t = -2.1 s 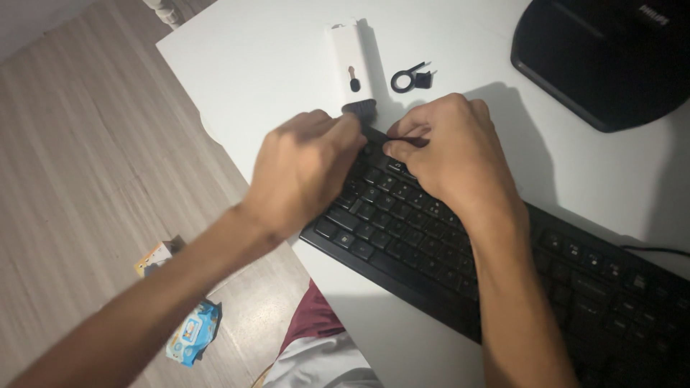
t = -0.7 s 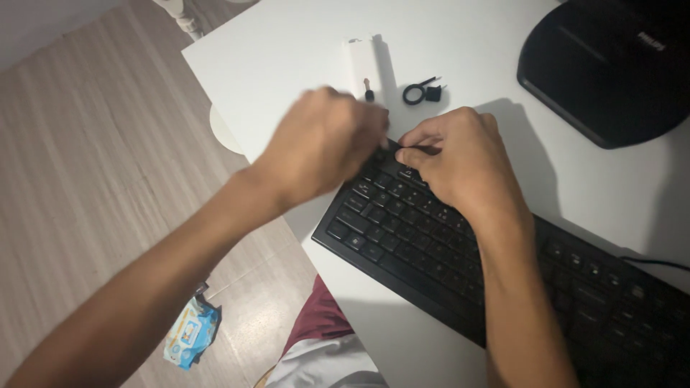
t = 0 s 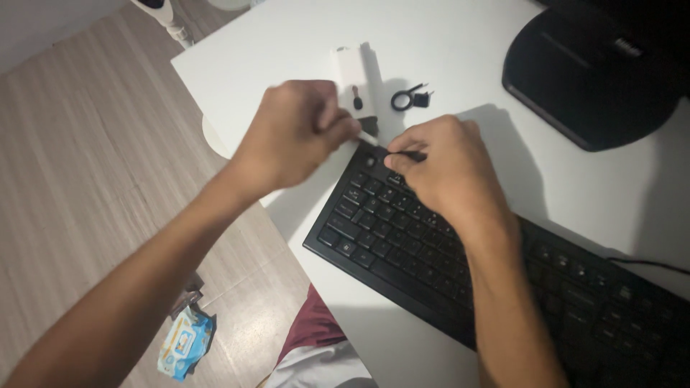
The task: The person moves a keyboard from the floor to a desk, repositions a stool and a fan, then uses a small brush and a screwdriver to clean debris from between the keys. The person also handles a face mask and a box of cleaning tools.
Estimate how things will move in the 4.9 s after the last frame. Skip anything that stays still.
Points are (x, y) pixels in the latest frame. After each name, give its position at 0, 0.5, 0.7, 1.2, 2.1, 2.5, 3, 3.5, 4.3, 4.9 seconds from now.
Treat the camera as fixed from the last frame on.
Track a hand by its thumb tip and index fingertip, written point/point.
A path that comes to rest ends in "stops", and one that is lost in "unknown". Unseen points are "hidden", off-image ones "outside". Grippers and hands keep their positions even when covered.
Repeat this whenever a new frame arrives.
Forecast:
black cleaning pen with white tip: (351, 130) (333, 136) (330, 133) (410, 78) (411, 99) stops
white keyboard cleaning brush: (355, 89) (355, 89) (355, 89) (355, 89) (355, 89) (352, 85) (354, 76) (370, 68) stops
small clear spray bottle: hidden hidden hidden (483, 169) (483, 169) (483, 169) (483, 169) (486, 150) (426, 142) (445, 143)
left hand: (351, 129)/(316, 136) (350, 127)/(301, 124) (348, 125)/(304, 120) (435, 82)/(411, 75) (352, 43)/(359, 42) (376, 89)/(321, 92) (368, 84)/(339, 90) (386, 78)/(349, 68) (392, 72)/(396, 90) (375, 125)/(400, 128)
right hand: (388, 162)/(390, 149) (373, 141)/(369, 145) (402, 112)/(381, 123) (461, 126)/(457, 102) (450, 121)/(450, 100) (434, 128)/(429, 108) (517, 130)/(516, 121) (482, 162)/(486, 147) (430, 135)/(421, 127) (462, 135)/(429, 124)

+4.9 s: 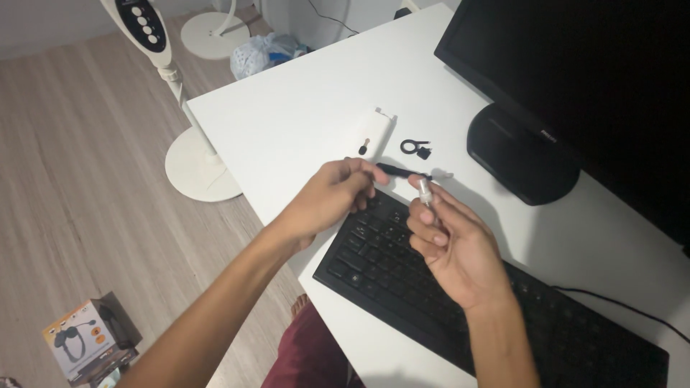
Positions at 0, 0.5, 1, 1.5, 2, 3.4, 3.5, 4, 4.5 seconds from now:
white keyboard cleaning brush: (369, 140) (369, 140) (369, 140) (369, 140) (369, 140) (370, 143) (370, 143) (341, 134) (379, 186)
small clear spray bottle: (428, 203) (447, 186) (408, 197) (389, 193) (414, 184) (460, 195) (460, 195) hidden hidden
left hand: (364, 181)/(385, 185) (371, 183)/(390, 187) (359, 186)/(381, 185) (352, 188)/(370, 184) (362, 179)/(371, 170) (383, 160)/(350, 148) (378, 157)/(349, 152) (371, 142)/(337, 122) (389, 199)/(367, 163)
right hand: (437, 195)/(410, 184) (462, 178)/(435, 178) (413, 194)/(400, 192) (397, 189)/(395, 185) (414, 184)/(416, 170) (451, 203)/(459, 191) (452, 206)/(459, 196) (403, 220)/(404, 204) (401, 223)/(401, 208)

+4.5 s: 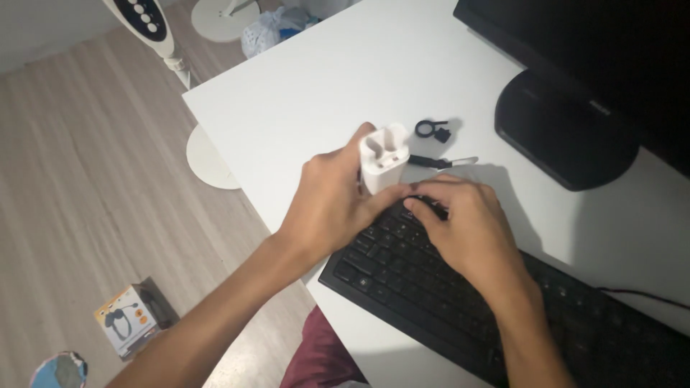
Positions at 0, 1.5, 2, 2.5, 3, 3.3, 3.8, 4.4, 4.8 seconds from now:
black cleaning pen with white tip: (433, 163) (433, 163) (433, 163) (433, 163) (430, 136) (361, 170) (368, 182) (376, 196) (381, 200)
white keyboard cleaning brush: (384, 166) (369, 107) (339, 132) (373, 134) (377, 142) (381, 148) stops
left hand: (396, 180)/(371, 141) (391, 142)/(353, 78) (352, 138)/(329, 113) (377, 139)/(359, 120) (442, 152)/(442, 135) (369, 174)/(375, 163) (376, 206)/(353, 207) (373, 199)/(382, 189) (380, 194)/(384, 185)
right hand: (411, 205)/(412, 189) (424, 201)/(420, 187) (438, 199)/(433, 186) (473, 166)/(470, 143) (467, 145)/(470, 134) (426, 203)/(424, 177) (416, 217)/(412, 207) (418, 207)/(413, 191) (417, 209)/(416, 199)

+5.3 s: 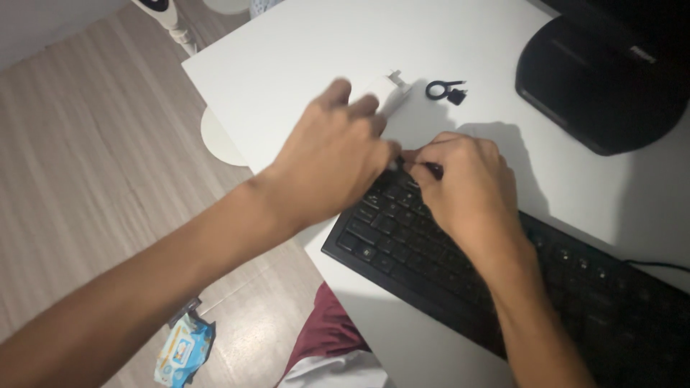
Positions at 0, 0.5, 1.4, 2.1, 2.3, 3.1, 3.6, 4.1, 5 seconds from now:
black cleaning pen with white tip: (379, 157) (367, 156) (345, 154) (385, 117) (410, 127) (396, 126) stops
white keyboard cleaning brush: (373, 99) (373, 99) (373, 99) (373, 99) (373, 99) (373, 99) (341, 92) (345, 107) (345, 107)
small clear spray bottle: (452, 142) (452, 142) (452, 142) (452, 142) (452, 142) (452, 142) (452, 142) (452, 142) (500, 119)
black keycap: (456, 96) (456, 96) (456, 96) (456, 96) (442, 95) (439, 96) (440, 99) (483, 125) (495, 119)
black ring keycap puller: (440, 89) (440, 89) (440, 89) (440, 89) (440, 89) (399, 78) (412, 79) stops
left hand: (383, 162)/(371, 164) (371, 153)/(368, 151) (357, 162)/(365, 152) (377, 129)/(391, 113) (394, 136)/(421, 127) (415, 106)/(418, 82) (369, 113)/(346, 78) (431, 131)/(427, 124) (465, 123)/(468, 113)
right hand: (417, 170)/(415, 164) (414, 171)/(413, 161) (400, 165)/(402, 153) (443, 112)/(457, 84) (444, 102)/(448, 87) (448, 101)/(442, 101) (446, 103)/(441, 103) (491, 129)/(487, 121) (503, 121)/(499, 112)

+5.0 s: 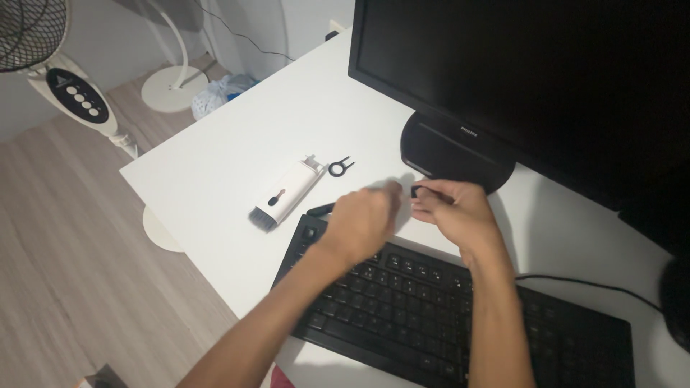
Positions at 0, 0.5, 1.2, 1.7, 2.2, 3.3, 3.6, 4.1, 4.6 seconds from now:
small clear spray bottle: (400, 211) (404, 211) (404, 139) (272, 163) hidden outside (122, 265) (261, 210) (303, 197)
black keycap: (416, 192) (418, 190) (427, 162) (335, 142) (85, 344) (109, 247) (241, 185) (336, 170) (338, 176)
left hand: (393, 199)/(395, 190) (406, 216)/(384, 178) (443, 135)/(407, 136) (305, 146)/(300, 156) outside/(78, 373) (51, 284)/(95, 258) (192, 223)/(219, 185) (284, 177)/(303, 157) (314, 176)/(328, 165)
right hand: (422, 193)/(420, 185) (419, 192)/(418, 185) (429, 161)/(430, 152) (335, 146)/(337, 139) (93, 348)/(90, 332) (119, 245)/(118, 237) (257, 189)/(247, 182) (353, 178)/(341, 168) (353, 182)/(342, 171)

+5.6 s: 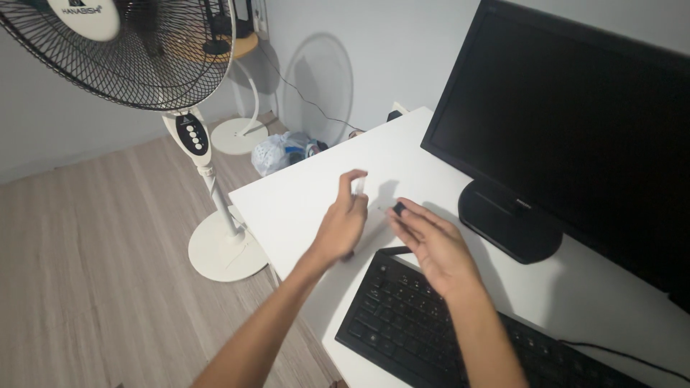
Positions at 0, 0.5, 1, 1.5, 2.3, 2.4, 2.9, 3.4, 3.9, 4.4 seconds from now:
small clear spray bottle: (359, 192) (371, 186) (378, 192) hidden hidden hidden hidden hidden hidden (316, 193)
black keycap: (399, 208) (413, 212) (419, 213) (365, 201) outside outside outside outside (68, 381) (119, 254)
round blue, grey and pink cloth: outside outside outside outside outside outside outside outside outside (8, 288)
left hand: (360, 197)/(361, 178) (362, 194)/(372, 180) (370, 197)/(377, 186) (337, 187)/(346, 181) outside outside outside outside outside (56, 263)/(68, 254)
right hand: (404, 215)/(398, 203) (419, 218)/(413, 210) (424, 218)/(420, 211) (375, 209)/(367, 199) outside outside outside outside outside (137, 254)/(125, 249)

